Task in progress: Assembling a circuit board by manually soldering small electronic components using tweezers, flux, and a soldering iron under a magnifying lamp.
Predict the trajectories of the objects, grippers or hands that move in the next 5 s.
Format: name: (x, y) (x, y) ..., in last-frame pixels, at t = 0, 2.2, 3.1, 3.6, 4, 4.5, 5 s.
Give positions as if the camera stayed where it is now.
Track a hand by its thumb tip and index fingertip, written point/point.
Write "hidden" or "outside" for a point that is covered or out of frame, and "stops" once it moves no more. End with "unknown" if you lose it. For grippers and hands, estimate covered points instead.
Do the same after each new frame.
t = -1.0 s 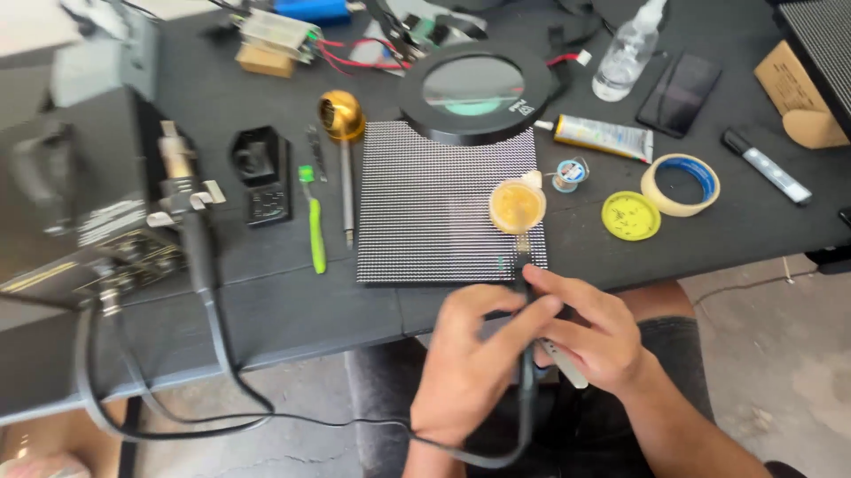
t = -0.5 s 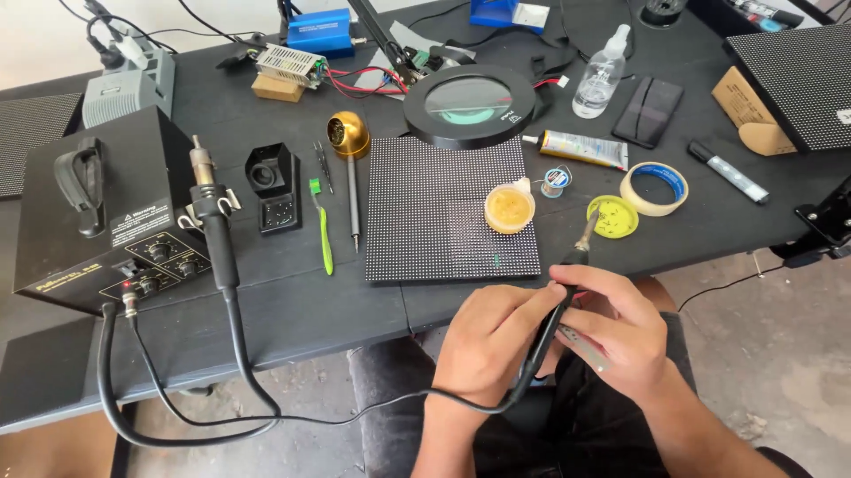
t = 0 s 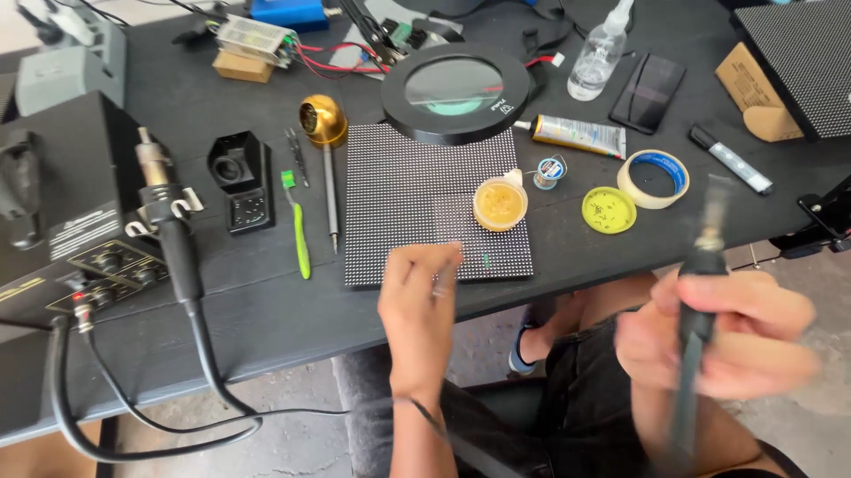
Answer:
black soldering iron: (699, 292) (534, 276) (541, 272) (490, 302) (526, 367) (438, 428) (352, 409)
silver curved tweezers: (440, 276) (465, 233) (419, 224) (266, 116) (267, 99) (219, 302) (228, 318)
round brass tip cleaner: (323, 121) (323, 121) (323, 121) (323, 121) (293, 99) (300, 281) (294, 306)
left hand: (455, 261)/(455, 244) (485, 226)/(477, 223) (437, 219)/(435, 214) (296, 115)/(277, 103) (312, 114)/(272, 98) (310, 298)/(255, 309) (255, 292)/(250, 300)
right hand: (700, 299)/(727, 323) (534, 290)/(538, 297) (533, 298)/(543, 307) (524, 350)/(505, 340) (567, 433)/(533, 412) (480, 473)/(455, 457) (353, 416)/(349, 433)

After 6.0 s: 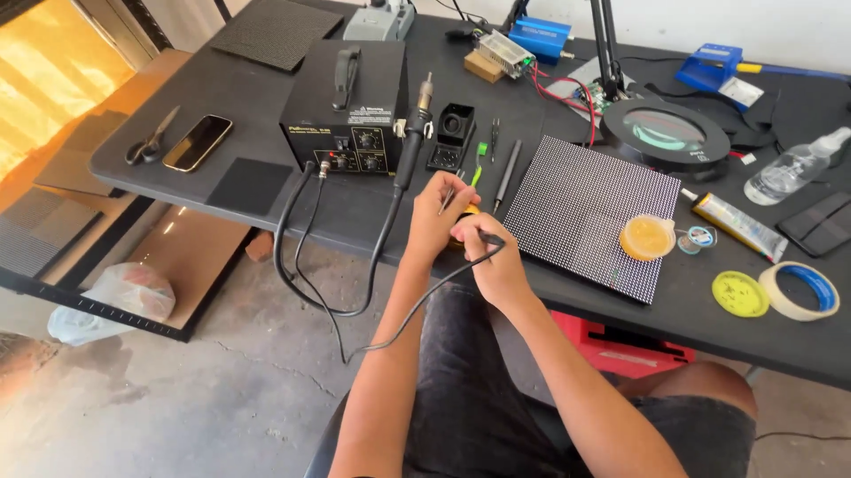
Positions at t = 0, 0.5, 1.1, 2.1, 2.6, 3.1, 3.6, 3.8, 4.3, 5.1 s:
black soldering iron: (481, 236) (719, 313) outside (733, 287) (709, 284) (706, 289) stops
silver curved tweezers: (449, 195) (503, 193) (737, 212) (618, 205) (600, 208) (594, 209) (592, 216) stops
small blue solder wire spool: (697, 239) (697, 239) hidden (623, 229) (610, 238) (606, 245) (606, 253) (606, 255) (608, 258) (608, 262)
left hand: (471, 193)/(466, 198) (525, 191)/(529, 193) (705, 249)/(729, 237) (654, 225)/(630, 204) (636, 226)/(626, 202) (641, 225)/(624, 210) (641, 228)/(624, 216) stops
right hand: (469, 231)/(456, 240) (730, 346)/(706, 326) outside (755, 293)/(737, 292) (732, 291)/(720, 284) (731, 297)/(716, 289) stops

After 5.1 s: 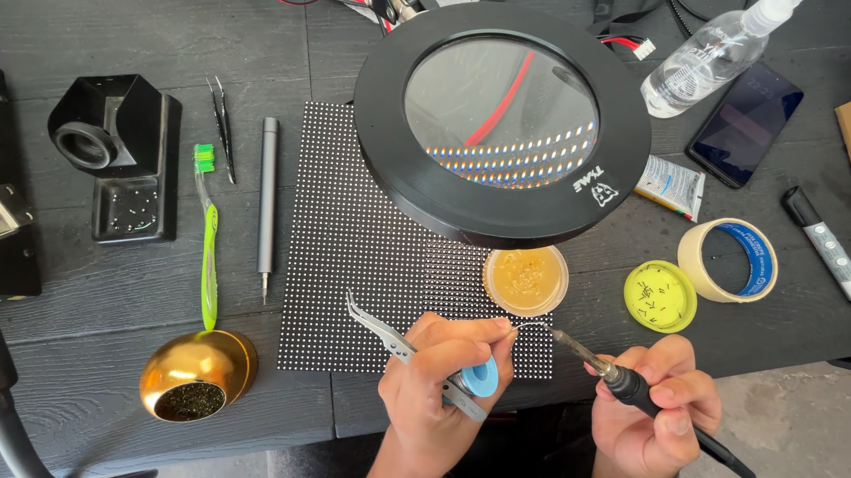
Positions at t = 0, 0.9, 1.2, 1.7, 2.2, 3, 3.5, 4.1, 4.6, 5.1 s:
black soldering iron: (633, 389) (640, 367) (670, 400) (665, 464) (580, 477) (534, 467) (540, 447) (541, 434) (540, 427) (548, 420)
silver curved tweezers: (416, 361) (350, 306) (324, 303) (347, 376) (461, 359) (481, 335) (476, 339) (480, 344) stops
small blue solder wire spool: (476, 376) (406, 297) (367, 282) (359, 282) stops
left hand: (512, 336)/(480, 355) (426, 307)/(408, 280) (407, 284)/(379, 299) (383, 412)/(329, 314) (504, 362)/(503, 339) (510, 337)/(500, 318) (506, 339)/(495, 322) (508, 340)/(498, 326) stops
right hand: (675, 405)/(653, 396) (681, 400)/(664, 387) (689, 455)/(695, 440) outside outside outside (548, 467)/outside (546, 471)/(531, 469) (538, 459)/(518, 467) (534, 452)/(530, 461)

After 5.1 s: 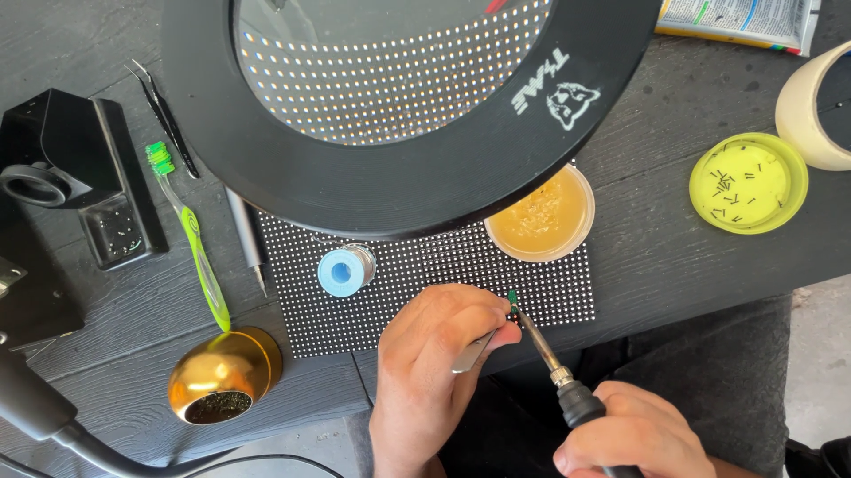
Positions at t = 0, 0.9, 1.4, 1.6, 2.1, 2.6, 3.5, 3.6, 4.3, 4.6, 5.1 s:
right hand: (565, 452)/(563, 459) (578, 454)/(567, 453) (585, 455)/(569, 452) (593, 459)/(577, 476) (606, 461)/(583, 441) (609, 459)/(586, 439) (604, 459)/(587, 441) (603, 464)/(605, 457) (596, 460)/(596, 455) stops

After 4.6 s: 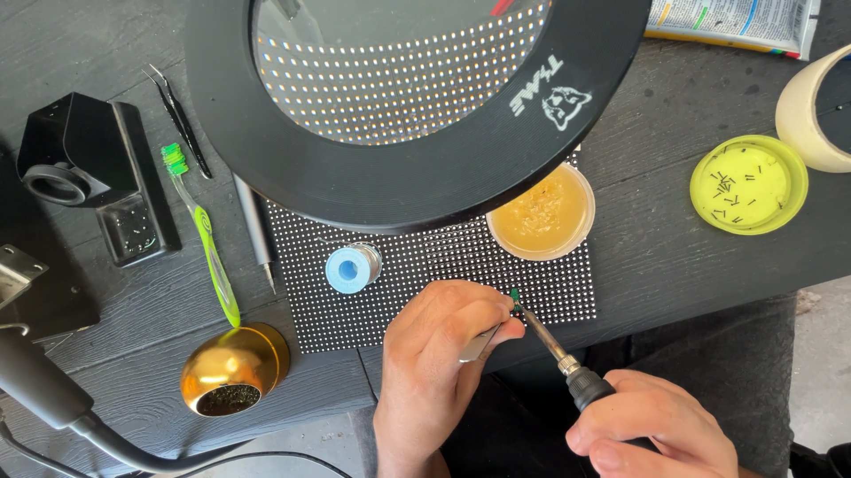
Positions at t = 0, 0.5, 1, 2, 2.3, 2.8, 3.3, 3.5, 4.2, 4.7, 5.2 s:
right hand: (597, 452)/(593, 448) (592, 452)/(590, 444) (599, 450)/(599, 441) (597, 449)/(594, 437) (595, 446)/(583, 431) (593, 450)/(598, 440) (611, 456)/(609, 443) (620, 443)/(632, 434) (627, 434)/(638, 424) (620, 439)/(632, 426) (625, 446)/(635, 426)

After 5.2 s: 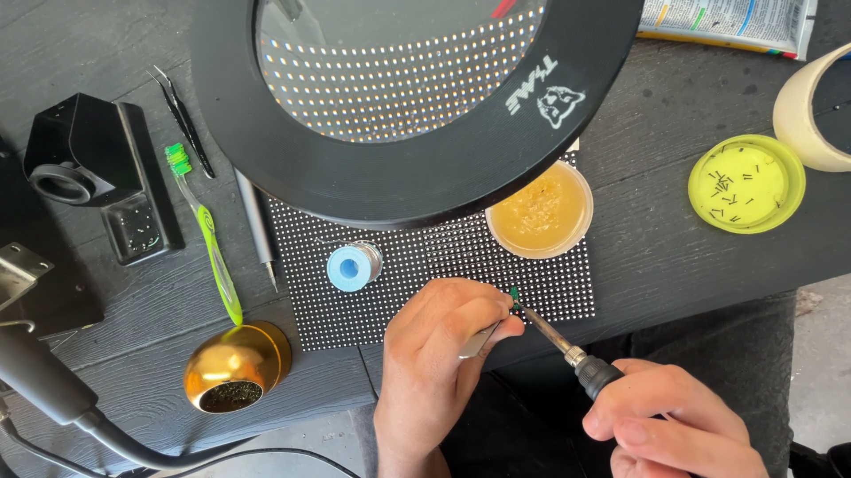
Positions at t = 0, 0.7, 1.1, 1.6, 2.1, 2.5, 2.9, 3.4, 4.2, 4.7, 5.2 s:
black soldering iron: (600, 380) (600, 381) (601, 380) (601, 379) (677, 376) (723, 295) (711, 284) (734, 311) outside outside outside
silver curved tweezers: (484, 335) (484, 335) (485, 335) (485, 335) (490, 333) (489, 331) (451, 334) (503, 449) outside (323, 355) outside
small blue solder wire spool: (354, 267) (354, 267) (354, 267) (354, 267) (354, 267) (354, 267) (354, 267) (354, 267) (354, 267) (347, 271) outside
left hand: (516, 321)/(504, 312) (518, 324)/(504, 314) (520, 324)/(506, 312) (518, 324)/(504, 314) (522, 323)/(509, 314) (525, 324)/(511, 312) (493, 325)/(467, 311) (529, 429)/(535, 377) outside/(524, 445) (391, 339)/(344, 330) outside
right hand: (623, 445)/(633, 424) (625, 440)/(636, 424) (627, 437)/(635, 425) (626, 438)/(634, 427) (669, 352)/(711, 398) (807, 391)/(739, 356) (770, 369)/(713, 351) (790, 399)/(728, 373) outside outside outside

